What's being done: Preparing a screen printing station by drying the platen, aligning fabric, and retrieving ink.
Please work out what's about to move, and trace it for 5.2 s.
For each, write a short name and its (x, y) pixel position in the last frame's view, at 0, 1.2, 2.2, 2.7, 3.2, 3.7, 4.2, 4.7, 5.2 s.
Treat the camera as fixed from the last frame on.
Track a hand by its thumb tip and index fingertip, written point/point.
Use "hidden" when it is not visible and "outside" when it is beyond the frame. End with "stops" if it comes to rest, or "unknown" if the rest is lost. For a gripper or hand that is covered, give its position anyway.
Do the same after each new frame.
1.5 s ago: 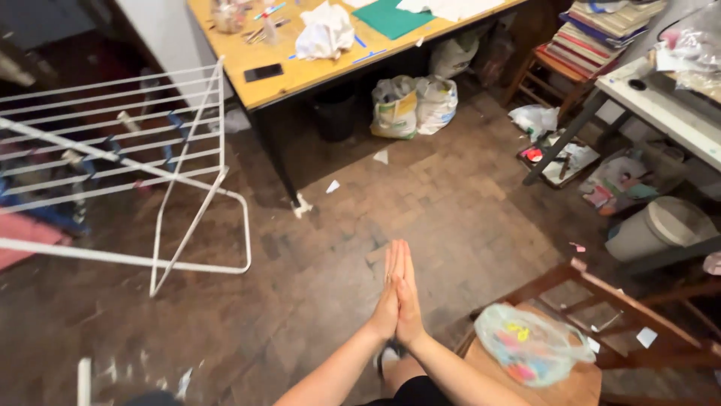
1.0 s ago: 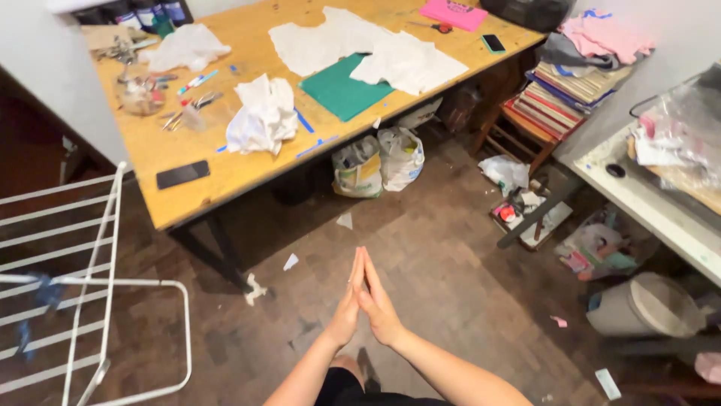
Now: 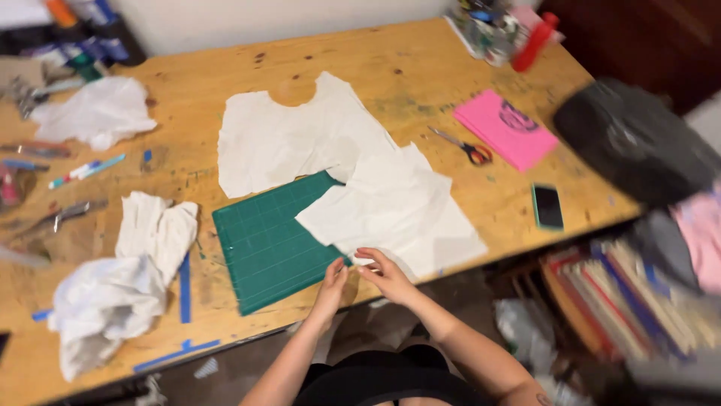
white fabric piece: (381, 212) (350, 216) outside hidden hidden hidden hidden hidden hidden
left hand: (345, 269)/(341, 259) (279, 301)/(282, 299) outside unknown
right hand: (357, 270)/(358, 246) (399, 139)/(398, 144) outside unknown

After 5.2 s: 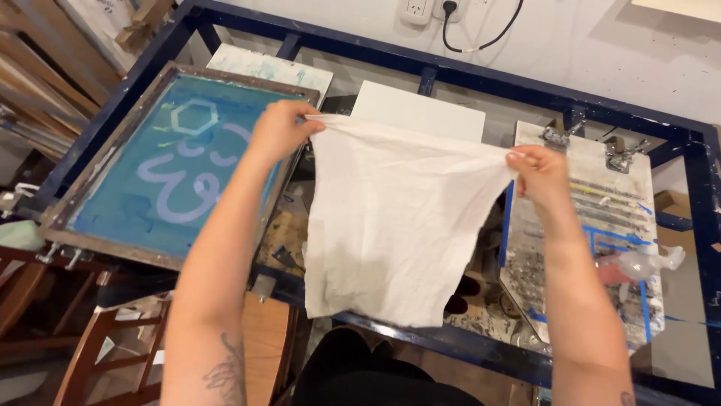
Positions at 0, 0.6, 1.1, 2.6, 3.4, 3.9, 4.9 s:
white fabric piece: (397, 217) (404, 195) (398, 204) (401, 188) stops
left hand: (318, 125)/(321, 115) (360, 99)/(359, 98) (363, 108)/(356, 102) (329, 228)/(320, 227) (318, 228)/(313, 219) (317, 231)/(316, 219) (323, 232)/(325, 230)
right hand: (509, 155)/(512, 149) (487, 128)/(484, 128) (468, 133)/(474, 135) (452, 253)/(451, 256) (450, 261)/(452, 266) (451, 269)/(453, 275) (450, 271)/(455, 272)

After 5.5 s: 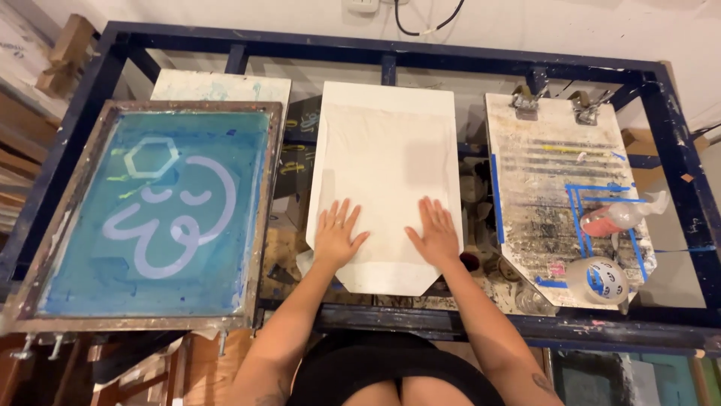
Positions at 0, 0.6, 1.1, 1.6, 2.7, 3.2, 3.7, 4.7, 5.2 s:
left hand: (370, 233)/(359, 207) (390, 217)/(382, 180) (375, 177)/(355, 152) (380, 169)/(374, 138) (389, 189)/(372, 158) (441, 209)/(431, 174) (447, 206)/(438, 172) (450, 206)/(443, 171) (446, 219)/(448, 182)
right hand: (403, 229)/(418, 201) (372, 205)/(374, 181) (390, 185)/(401, 163) (379, 171)/(371, 147) (417, 179)/(426, 160) (444, 148)/(447, 149) (445, 141)/(448, 144) (443, 175)/(444, 179) (452, 180)/(451, 184)

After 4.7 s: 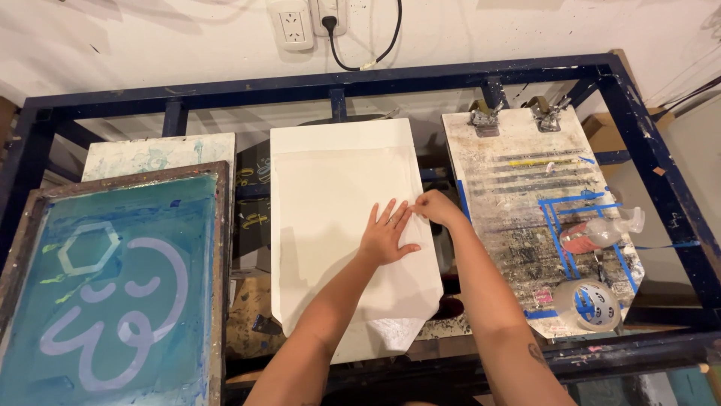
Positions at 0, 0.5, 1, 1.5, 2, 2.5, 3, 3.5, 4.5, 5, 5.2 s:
teal screen printing frame: (115, 299) (115, 299) (115, 299) (115, 299) (115, 299) (115, 299) (149, 296) (199, 252) (363, 226) (358, 238) (359, 243)
left hand: (422, 248)/(410, 209) (421, 262)/(417, 220) (409, 202)/(403, 170) (369, 164)/(355, 146) (333, 277)/(308, 252) outside/(223, 374) (16, 376)/outside (68, 357)/(70, 369) (276, 296)/(267, 300) (275, 300)/(269, 300) (276, 304)/(266, 294)
right hand: (412, 210)/(414, 214) (421, 217)/(422, 220) (415, 196)/(415, 195) (371, 180)/(391, 152) (376, 267)/(390, 233) (301, 354)/(288, 328) (215, 326)/(249, 305) (310, 273)/(317, 257) (464, 250)/(465, 257) (456, 260)/(464, 263) (456, 262)/(465, 263)

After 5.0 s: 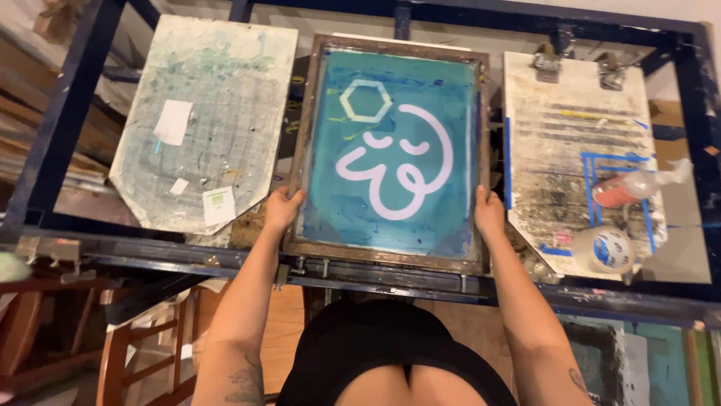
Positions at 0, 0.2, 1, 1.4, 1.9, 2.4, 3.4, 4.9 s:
teal screen printing frame: (391, 150) (392, 152) (395, 152) (398, 149) (397, 148) (392, 148) (384, 134) (384, 134)
left hand: (305, 190)/(297, 192) (306, 191)/(297, 183) (342, 190)/(329, 173) (331, 189)/(318, 175) (344, 180)/(331, 154) (337, 163)/(325, 150) (406, 270)/(397, 228) (401, 268)/(394, 231)
right hand: (479, 183)/(484, 192) (479, 183)/(485, 191) (478, 181)/(491, 187) (481, 180)/(492, 182) (476, 196)/(458, 172) (471, 192)/(464, 174) (430, 237)/(429, 215) (399, 221)/(385, 203)

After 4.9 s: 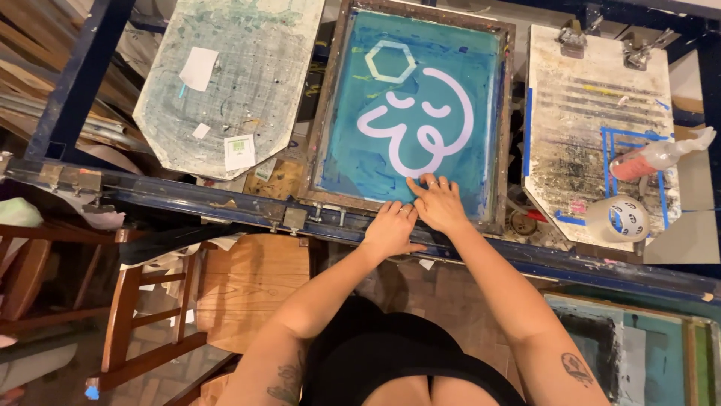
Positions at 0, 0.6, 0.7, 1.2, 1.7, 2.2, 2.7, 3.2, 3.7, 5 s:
left hand: (419, 249)/(415, 210) (420, 249)/(415, 210) (419, 250)/(416, 209) (419, 250)/(415, 209) (415, 203)/(413, 206) (411, 206)/(415, 201) (417, 246)/(412, 206) (437, 251)/(428, 217) outside outside
right hand: (421, 200)/(408, 183) (420, 202)/(408, 186) (421, 200)/(407, 182) (407, 103)/(412, 86) (407, 46)/(417, 32) (409, 41)/(420, 28) (396, 167)/(391, 145) (544, 380)/(542, 355) outside outside

